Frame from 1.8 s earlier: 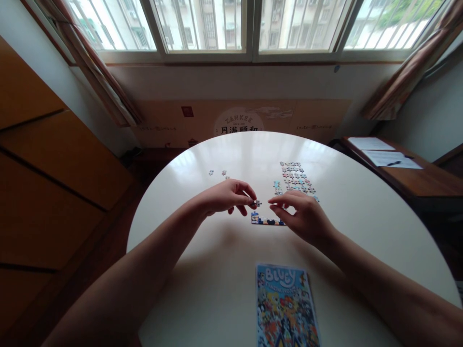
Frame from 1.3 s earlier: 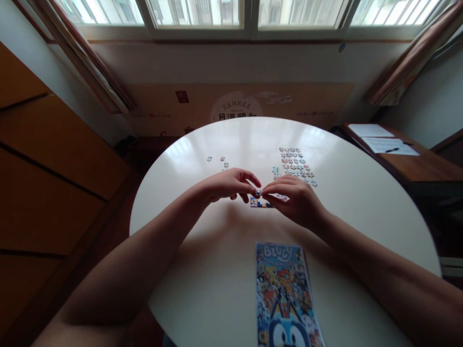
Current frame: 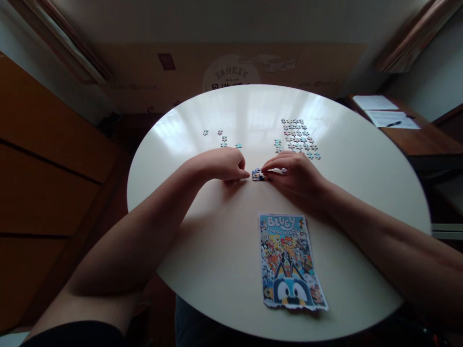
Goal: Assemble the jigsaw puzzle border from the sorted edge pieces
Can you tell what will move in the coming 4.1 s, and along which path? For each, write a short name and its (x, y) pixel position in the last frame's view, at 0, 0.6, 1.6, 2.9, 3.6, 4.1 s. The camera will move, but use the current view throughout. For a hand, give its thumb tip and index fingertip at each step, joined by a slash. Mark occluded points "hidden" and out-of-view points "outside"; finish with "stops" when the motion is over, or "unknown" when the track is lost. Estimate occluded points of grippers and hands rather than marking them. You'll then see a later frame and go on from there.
left hand: (248, 179)/(236, 184) (252, 176)/(235, 181) (254, 174)/(236, 179) (251, 168)/(236, 177) (256, 169)/(239, 177) (246, 135)/(238, 150)
right hand: (266, 173)/(261, 175) (263, 171)/(257, 174) (259, 175)/(252, 174) (258, 177)/(252, 168) (282, 162)/(273, 162) (285, 161)/(277, 162)

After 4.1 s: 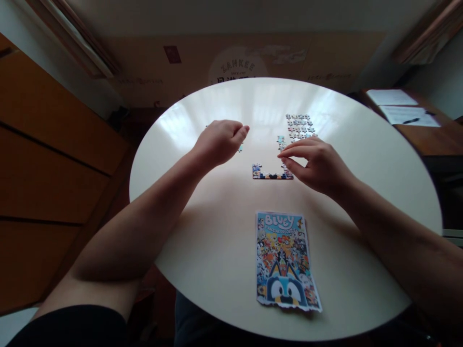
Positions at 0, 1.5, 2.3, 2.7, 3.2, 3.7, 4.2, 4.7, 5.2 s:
blue and white puzzle edge piece: (204, 126) (204, 126) (201, 130) (221, 136) (259, 147) (271, 155) (270, 152) (197, 132) (200, 141)
left hand: (247, 131)/(238, 147) (197, 134)/(199, 137) (201, 131)/(203, 127) (199, 136)/(199, 135) (254, 141)/(258, 136) (272, 155)/(273, 149) (265, 153)/(267, 149) (195, 133)/(197, 131) (200, 139)/(198, 139)

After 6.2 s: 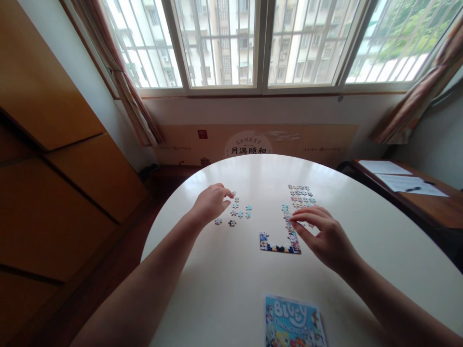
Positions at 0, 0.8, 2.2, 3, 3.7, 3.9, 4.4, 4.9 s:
light blue puzzle edge piece: (240, 215) (240, 215) (240, 215) (239, 214) (246, 205) (256, 207) (279, 205) (280, 205)
left hand: (228, 202)/(232, 200) (229, 204)/(234, 203) (229, 204)/(229, 205) (240, 217)/(240, 213) (243, 207)/(246, 206) (252, 207)/(258, 207) (271, 204)/(277, 204) (276, 201)/(280, 203)
right hand: (295, 224)/(292, 224) (296, 224)/(291, 224) (297, 221)/(291, 220) (295, 222)/(289, 221) (295, 217)/(289, 216) (295, 209)/(287, 207) (289, 208)/(285, 206) (287, 209)/(283, 209)

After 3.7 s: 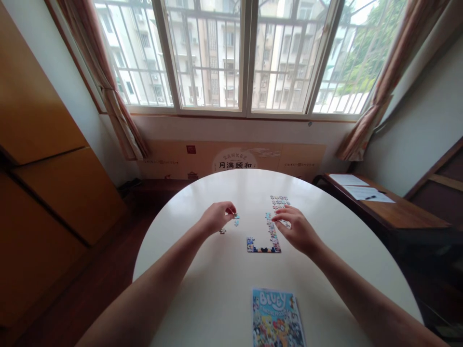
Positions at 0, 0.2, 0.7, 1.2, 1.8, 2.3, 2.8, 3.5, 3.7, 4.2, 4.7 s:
light blue puzzle edge piece: (235, 215) (244, 216) (263, 214) stops
light blue puzzle edge piece: (225, 215) (225, 215) (225, 215) (225, 215) (225, 215) (225, 215) (225, 215) (225, 215) (220, 216) (220, 216) (253, 209)
left hand: (233, 217)/(235, 216) (240, 217)/(245, 216) (257, 213)/(263, 213) (261, 211)/(265, 212) (261, 212)/(263, 213) (260, 215)/(260, 220) (230, 182)/(234, 183) (220, 217)/(217, 216) (220, 220)/(217, 218) (219, 220)/(220, 217) (252, 210)/(253, 209)
right hand: (276, 222)/(272, 222) (276, 216)/(271, 215) (273, 216)/(269, 215) (271, 217)/(268, 217) (270, 217)/(268, 218) (271, 217)/(268, 218) (271, 218)/(267, 215) (271, 216)/(267, 210) (269, 217)/(267, 211) (268, 219)/(265, 214) (267, 219)/(265, 215)

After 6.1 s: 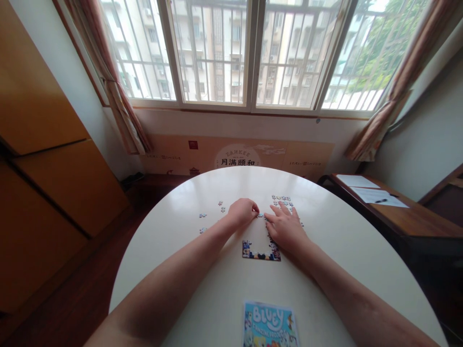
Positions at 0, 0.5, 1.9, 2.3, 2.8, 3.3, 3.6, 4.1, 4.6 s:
light blue puzzle edge piece: (233, 225) (233, 225) (243, 226) (247, 223) (253, 215) stops
left hand: (256, 213)/(259, 215) (248, 200)/(251, 201) (240, 227)/(244, 225) (244, 223)/(247, 221) (249, 214)/(251, 214) (250, 213)/(251, 215) (249, 212)/(251, 214) (226, 212)/(231, 211) (229, 216)/(236, 215)

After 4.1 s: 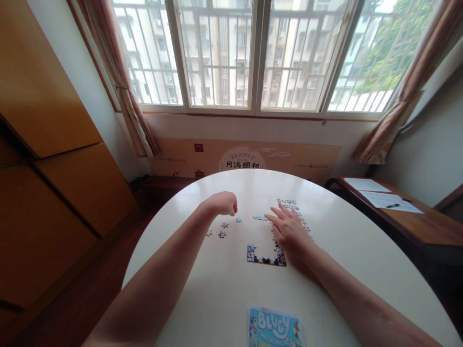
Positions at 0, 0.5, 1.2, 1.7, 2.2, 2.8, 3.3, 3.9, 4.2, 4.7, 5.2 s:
turquoise puzzle corner piece: (239, 220) (239, 220) (239, 220) (240, 219) (241, 217) (242, 217) (248, 217) (250, 215) stops
left hand: (231, 214)/(235, 214) (234, 219)/(241, 217) (237, 216)/(241, 213) (237, 219)/(242, 218) (238, 216)/(243, 217) (239, 218)/(242, 217) (245, 217)/(248, 217) (248, 216)/(251, 216) stops
right hand: (275, 226)/(265, 217) (275, 226)/(265, 217) (275, 226)/(265, 219) (274, 228)/(264, 220) (272, 228)/(262, 221) (270, 229)/(260, 222) (270, 230)/(260, 221) (268, 230)/(258, 224) stops

